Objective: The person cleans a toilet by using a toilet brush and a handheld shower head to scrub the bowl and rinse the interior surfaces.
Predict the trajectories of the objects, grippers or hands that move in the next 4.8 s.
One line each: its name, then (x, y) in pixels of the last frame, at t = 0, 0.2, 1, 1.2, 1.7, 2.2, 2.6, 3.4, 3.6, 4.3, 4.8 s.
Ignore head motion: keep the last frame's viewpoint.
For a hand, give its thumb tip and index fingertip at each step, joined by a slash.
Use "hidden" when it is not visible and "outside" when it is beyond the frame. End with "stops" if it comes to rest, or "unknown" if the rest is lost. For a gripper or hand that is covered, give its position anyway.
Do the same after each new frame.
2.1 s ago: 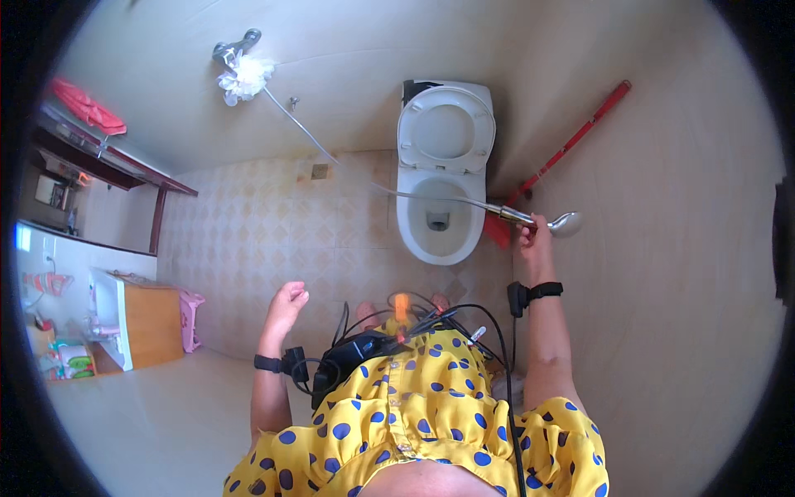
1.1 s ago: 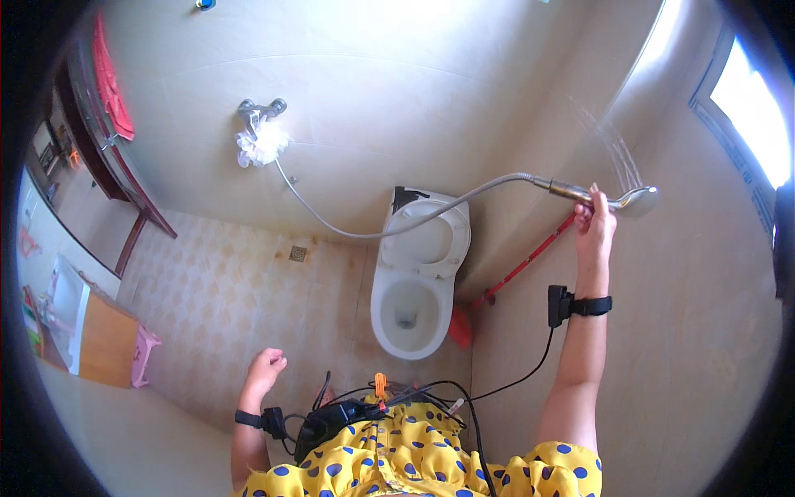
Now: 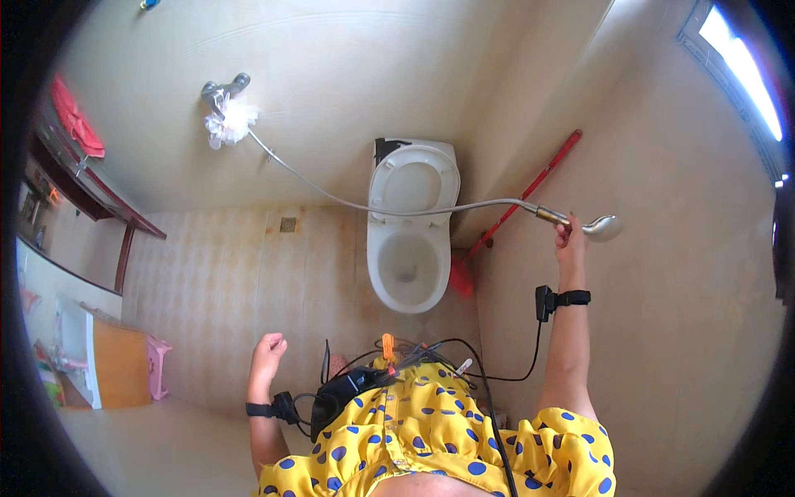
chrome handheld shower head with hose: (581, 229) (545, 254) (530, 209) (520, 192) (442, 164) (502, 121) (572, 136) (492, 35) (424, 55) (434, 182) (470, 186)
left hand: (284, 342)/(280, 336) (282, 349)/(278, 342) (286, 354)/(282, 349) (288, 353)/(283, 348) (287, 357)/(283, 354) (289, 355)/(283, 352) (290, 353)/(285, 350) (281, 370)/(277, 371) stops
right hand: (569, 216)/(568, 219) (536, 245)/(534, 249) (520, 201)/(516, 206) (506, 187)/(503, 194) (423, 165)/(424, 172) (483, 109)/(481, 118) (562, 119)/(555, 113) (469, 25)/(463, 35) (402, 53)/(402, 69) (417, 184)/(421, 189) (454, 187)/(457, 195)

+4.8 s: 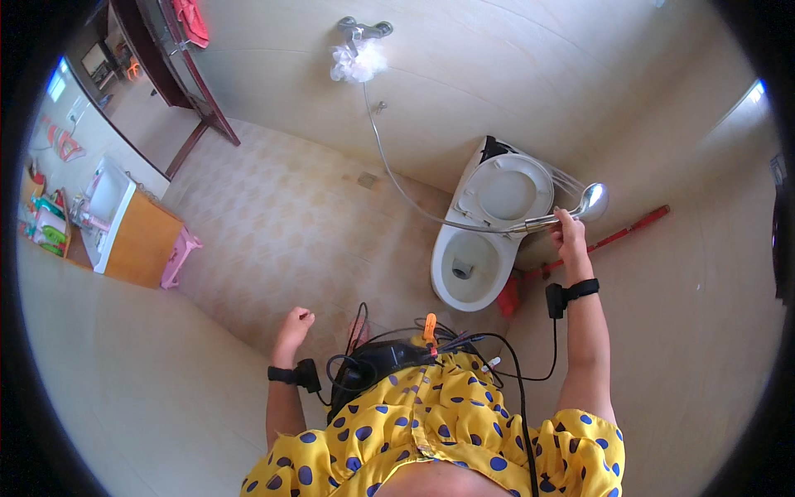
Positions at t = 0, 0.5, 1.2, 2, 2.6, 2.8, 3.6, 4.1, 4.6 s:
chrome handheld shower head with hose: (571, 215) (590, 213) (549, 244) (545, 300) (542, 296) (548, 287) (555, 281) (544, 276) (518, 262)
white toilet seat ring: (506, 193) (506, 193) (506, 193) (506, 193) (498, 181) (498, 188) (496, 196) (478, 231) (474, 237)
left hand: (312, 315)/(308, 313) (314, 311)/(311, 311) (319, 312)/(315, 308) (448, 209)/(451, 206) (487, 180)/(486, 182) (485, 178)/(486, 176) (481, 186)/(484, 184) (452, 233)/(458, 239) (452, 251)/(456, 252)
right hand: (558, 210)/(557, 218) (579, 207)/(579, 214) (540, 239)/(538, 244) (537, 295)/(534, 300) (529, 292)/(526, 296) (536, 284)/(533, 287) (546, 278)/(541, 282) (534, 272)/(531, 280) (504, 260)/(504, 270)

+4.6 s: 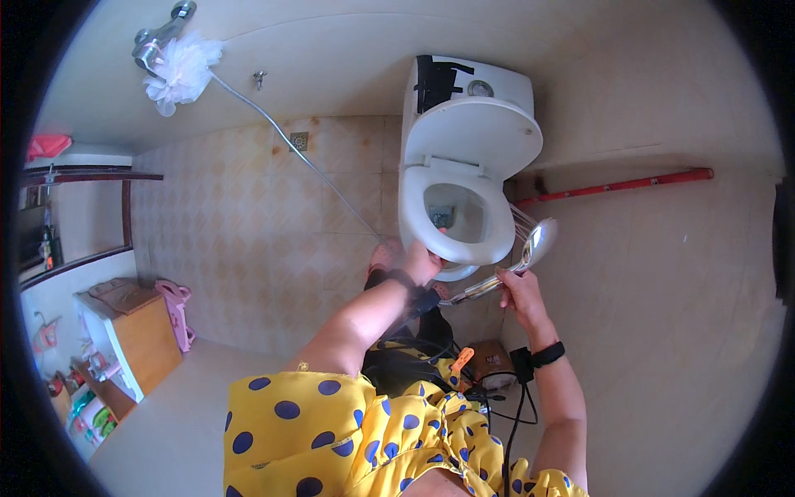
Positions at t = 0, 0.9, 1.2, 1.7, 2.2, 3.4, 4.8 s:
chrome handheld shower head with hose: (519, 267) (577, 277) (580, 278) (580, 291) (563, 280) (557, 264) (571, 275)
white toilet seat ring: (456, 214) (477, 169) (484, 151) (479, 183) (456, 260) hidden (474, 140)
white toilet lid: (472, 135) (472, 135) (484, 120) (474, 162) (460, 210) (456, 213) (476, 136)
left hand: (433, 235)/(438, 232) (452, 138)/(454, 140) (444, 98)/(453, 109) (445, 154)/(451, 160) (429, 234)/(433, 238) (425, 252)/(427, 256) (323, 172)/(329, 164)
right hand: (501, 270)/(503, 281) (560, 273)/(556, 285) (559, 273)/(558, 282) (561, 287)/(560, 297) (552, 276)/(548, 289) (539, 261)/(537, 269) (561, 266)/(556, 273)

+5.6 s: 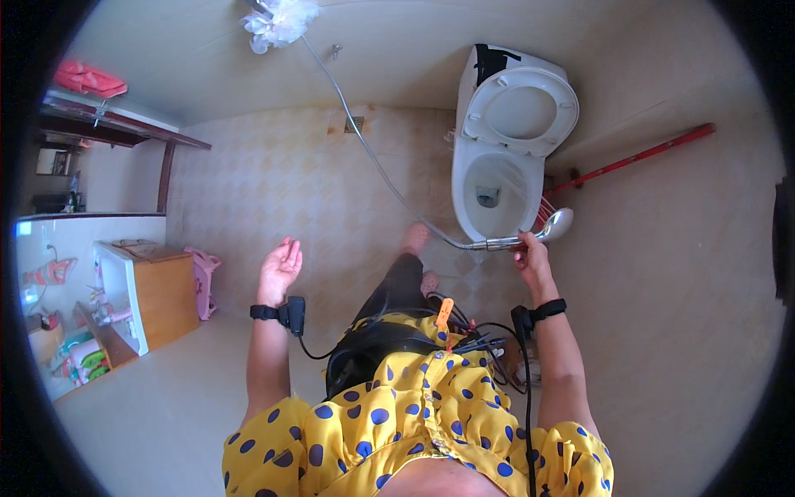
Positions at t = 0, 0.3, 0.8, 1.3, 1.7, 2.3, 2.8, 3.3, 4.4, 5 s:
chrome handheld shower head with hose: (534, 237) (521, 248) (480, 285) (423, 301) (422, 280) (422, 239) (418, 228) (423, 264) (413, 312) (410, 278)
left hand: (287, 246)/(286, 239) (259, 258)/(257, 253) (233, 212)/(236, 208) (209, 202)/(215, 197) (198, 208)/(203, 203) (196, 215)/(202, 210) (195, 220)/(201, 215) (199, 219)/(205, 214) (204, 213)/(211, 209) (206, 207)/(213, 202)
right hand: (522, 234)/(518, 240) (508, 244)/(504, 248) (476, 276)/(470, 278) (425, 295)/(418, 293) (427, 273)/(419, 269) (428, 237)/(420, 231) (424, 225)/(414, 219) (427, 257)/(417, 253) (415, 305)/(409, 304) (416, 274)/(407, 271)

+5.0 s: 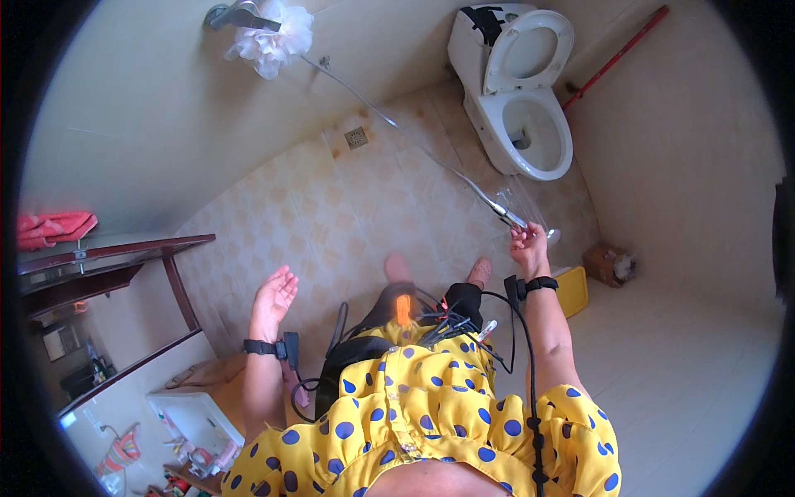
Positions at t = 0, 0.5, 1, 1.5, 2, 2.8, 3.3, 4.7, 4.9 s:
chrome handheld shower head with hose: (527, 229) (556, 158) (614, 102) (641, 75) (630, 66) (612, 42) (567, 17) hidden hidden
left hand: (282, 276)/(285, 268) (280, 274)/(283, 265) (293, 238)/(295, 228) (307, 124)/(303, 120) (270, 27)/(269, 29) (293, 14)/(295, 17) (301, 29)/(284, 34) (262, 263)/(265, 263) (262, 285)/(265, 282)
right hand: (529, 222)/(522, 225) (547, 149)/(542, 156) (600, 89)/(598, 100) (630, 64)/(628, 72) (620, 57)/(621, 65) (599, 35)/(599, 43) (553, 21)/(556, 29) unknown

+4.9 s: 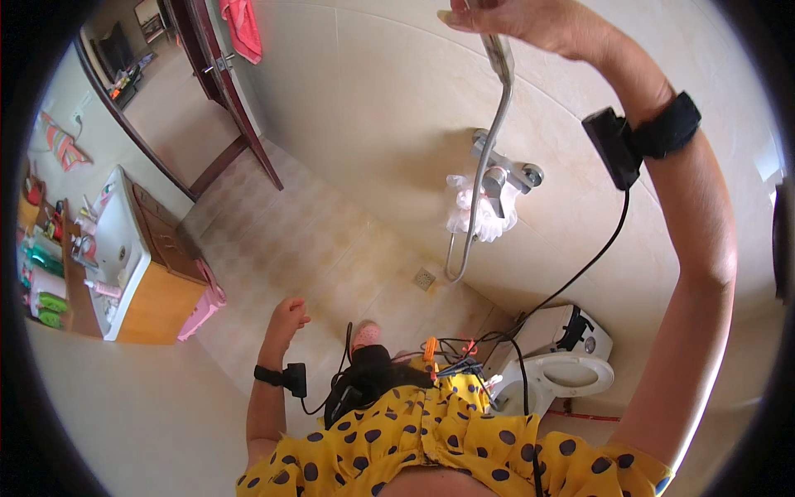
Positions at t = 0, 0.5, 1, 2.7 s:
chrome handheld shower head with hose: (489, 25) outside outside hidden
left hand: (306, 305)/(304, 301) (269, 259)/(271, 258) (260, 246)/(262, 248) (264, 254)/(267, 253)
right hand: (458, 20)/(462, 5) outside outside (559, 16)/outside

